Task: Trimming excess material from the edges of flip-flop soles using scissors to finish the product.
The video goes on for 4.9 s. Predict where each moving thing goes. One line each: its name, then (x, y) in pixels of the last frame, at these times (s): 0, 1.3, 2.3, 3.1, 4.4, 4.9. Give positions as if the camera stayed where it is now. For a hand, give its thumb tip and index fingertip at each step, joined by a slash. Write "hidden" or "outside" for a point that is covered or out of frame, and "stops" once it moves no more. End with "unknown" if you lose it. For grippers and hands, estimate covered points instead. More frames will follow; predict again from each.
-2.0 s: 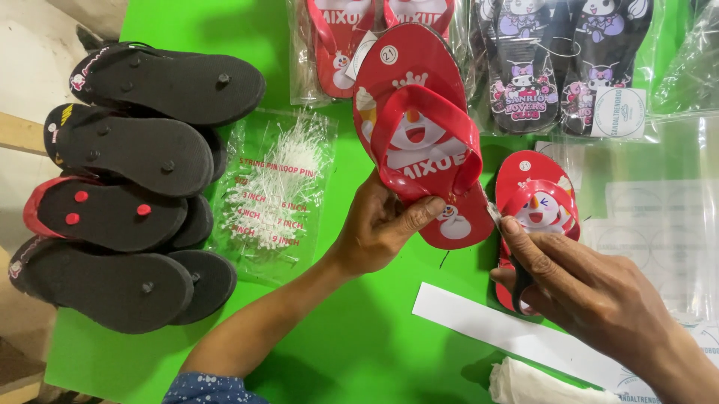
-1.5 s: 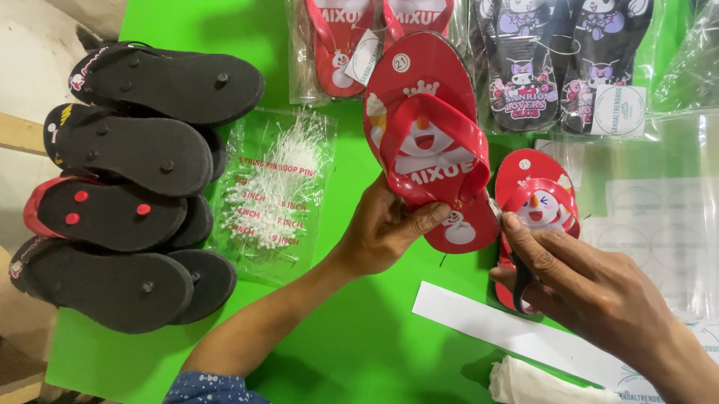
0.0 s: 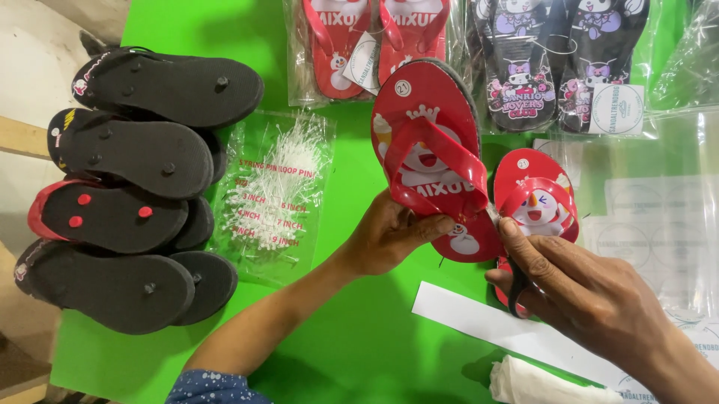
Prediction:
red printed flip-flop: (434, 163) (436, 160) (439, 165) (410, 166) (421, 170) (417, 164)
black-handled scissors: (512, 260) (512, 260) (514, 261) (482, 268) (482, 266) (492, 250)
left hand: (451, 223)/(463, 200) (452, 222)/(462, 203) (453, 223)/(463, 204) (419, 194)/(425, 182) (424, 197)/(428, 177) (421, 192)/(433, 193)
right hand: (501, 275)/(499, 227) (500, 268)/(499, 229) (500, 270)/(501, 230) (471, 284)/(469, 235) (481, 294)/(472, 231) (482, 287)/(483, 217)

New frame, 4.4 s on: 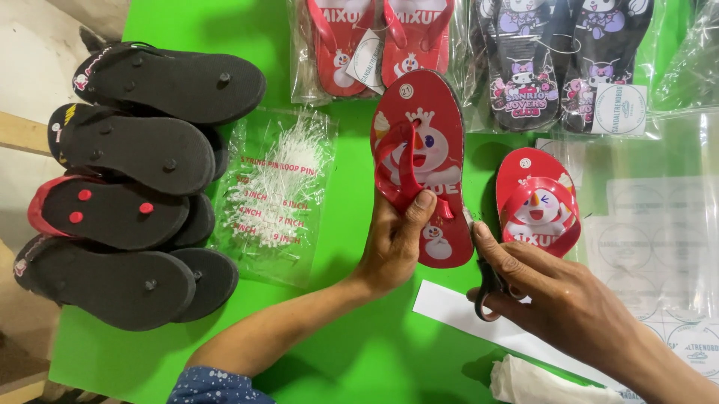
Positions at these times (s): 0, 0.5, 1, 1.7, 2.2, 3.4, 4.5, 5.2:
red printed flip-flop: (424, 168) (420, 163) (406, 153) (410, 156) (414, 156) (413, 153) (466, 201) (454, 197)
black-handled scissors: (484, 265) (494, 249) (480, 270) (479, 271) (480, 270) (493, 250) (531, 245) (532, 261)
left hand: (427, 196)/(431, 175) (424, 190)/(436, 192) (413, 181)/(424, 180) (421, 188)/(421, 168) (423, 191)/(416, 156) (419, 186)/(415, 164) (456, 234)/(460, 174) (420, 222)/(426, 220)
right hand: (483, 293)/(474, 230) (483, 286)/(486, 216) (478, 296)/(472, 236) (476, 299)/(469, 237) (476, 297)/(472, 240) (489, 281)/(490, 216) (499, 288)/(538, 201) (505, 309)/(530, 208)

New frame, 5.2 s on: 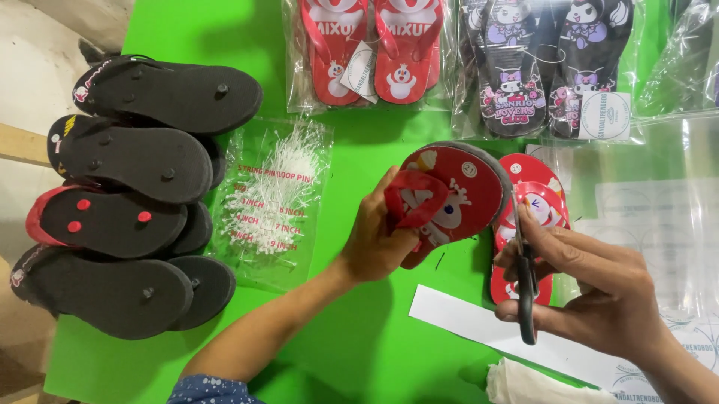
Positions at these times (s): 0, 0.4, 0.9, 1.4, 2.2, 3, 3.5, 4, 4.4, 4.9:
red printed flip-flop: (447, 202) (445, 204) (447, 214) (450, 218) (401, 177) (387, 187) stops
red printed flip-flop: (534, 219) (534, 219) (534, 219) (534, 219) (534, 219) (534, 219) (534, 219) (534, 219) (523, 234) (495, 219)
black-handled scissors: (524, 264) (508, 281) (504, 292) (506, 295) (575, 234) (602, 254) (615, 264) (592, 258) (600, 291) (598, 297)
left hand: (414, 227)/(421, 225) (456, 259)/(418, 152) (465, 273)/(423, 163) (467, 277)/(429, 164) (430, 204)/(385, 141) (511, 270)/(487, 278) (482, 285)/(446, 293) (506, 211)/(522, 207) (546, 238)/(534, 221) (520, 282)/(473, 197)
right hand: (498, 312)/(520, 212) (488, 331)/(497, 235) (479, 331)/(501, 249) (479, 332)/(502, 252) (550, 281)/(610, 162) (536, 295)/(515, 268) (601, 305)/(662, 230) (579, 293)/(627, 213) (581, 282)/(640, 262) (555, 272)/(658, 273)

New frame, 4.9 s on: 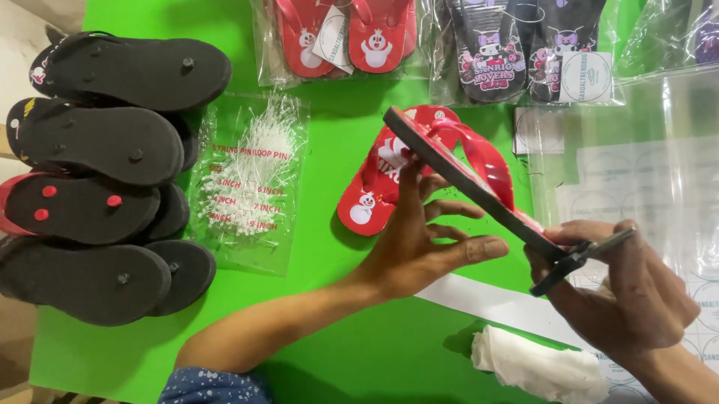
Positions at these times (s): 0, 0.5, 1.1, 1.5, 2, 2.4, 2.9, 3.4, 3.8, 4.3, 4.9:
red printed flip-flop: (472, 185) (417, 166) (414, 155) (413, 153) (416, 156) (418, 157) (420, 162) (412, 169) (431, 215) (527, 187) (453, 161)
black-handled scissors: (575, 258) (512, 247) (488, 249) (488, 248) (488, 248) (487, 247) (486, 249) (487, 249) (541, 206) (673, 149) (550, 227)
left hand: (498, 248)/(450, 165) (451, 231)/(454, 191) (446, 221)/(436, 161) (445, 220)/(429, 162) (447, 222)/(431, 167) (448, 223)/(432, 168) (451, 227)/(450, 172) (450, 224)/(455, 182) (458, 233)/(487, 172) (476, 291)/(451, 117) (461, 179)/(436, 147)
right hand: (535, 238)/(632, 228) (485, 257)/(511, 213) (482, 264)/(484, 223) (483, 263)/(485, 223) (482, 260)/(483, 220) (480, 258)/(483, 219) (477, 259)/(478, 220) (480, 258)/(481, 221) (513, 229)/(526, 178) (622, 174)/(657, 107) (517, 253)/(543, 173)

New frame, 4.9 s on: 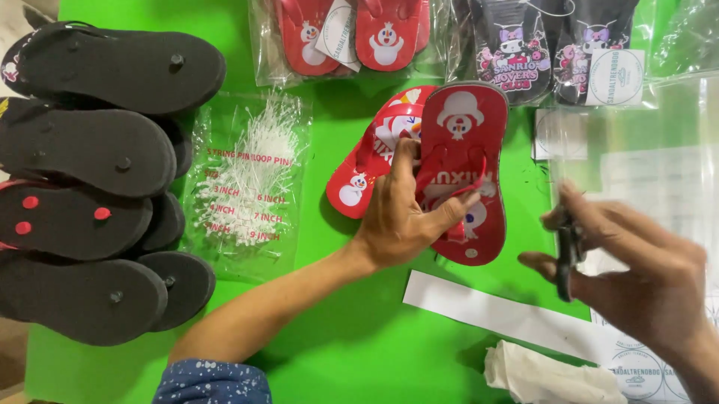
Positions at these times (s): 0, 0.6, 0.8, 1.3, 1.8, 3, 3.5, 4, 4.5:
red printed flip-flop: (461, 175) (442, 175) (444, 178) (445, 183) (452, 190) (456, 197) (459, 200) stops
black-handled scissors: (565, 245) (517, 253) (517, 254) (516, 258) (517, 260) (516, 255) stops
left hand: (470, 197)/(441, 159) (454, 196)/(432, 154) (455, 202)/(430, 163) (456, 202)/(437, 163) (461, 211)/(443, 168) (467, 219)/(447, 173) (471, 221)/(448, 175) (470, 223)/(451, 174) (473, 223)/(457, 176)
right hand: (528, 269)/(559, 188) (511, 270)/(514, 225) (510, 272)/(511, 225) (506, 280)/(512, 230) (502, 280)/(513, 231) (512, 274)/(515, 228) (517, 272)/(517, 227) (520, 271)/(519, 226) (523, 272)/(521, 224)

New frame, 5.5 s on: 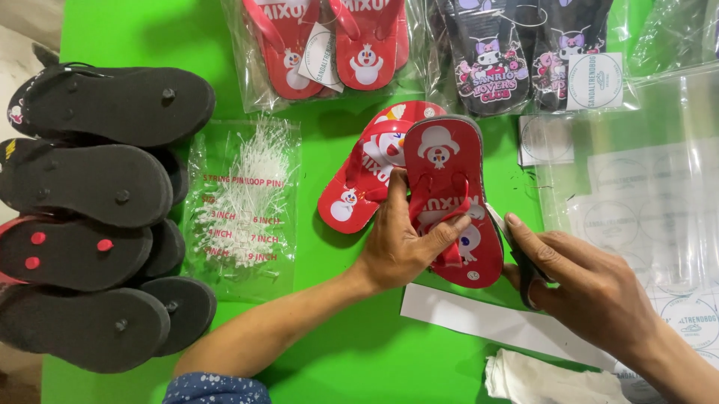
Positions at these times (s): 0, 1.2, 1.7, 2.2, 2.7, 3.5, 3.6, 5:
red printed flip-flop: (451, 202) (453, 207) (455, 208) (456, 208) (440, 193) (438, 193) (440, 196) (446, 202)
left hand: (464, 222)/(439, 182) (466, 229)/(440, 183) (469, 229)/(442, 185) (468, 231)/(442, 184) (451, 214)/(430, 174) (449, 212)/(426, 178) (452, 213)/(428, 180) (458, 221)/(437, 179)
right hand: (512, 268)/(510, 226) (521, 259)/(513, 224) (525, 260)/(516, 224) (516, 259)/(516, 219) (518, 269)/(511, 226) (511, 275)/(508, 227) (507, 276)/(509, 228) (507, 282)/(508, 231)

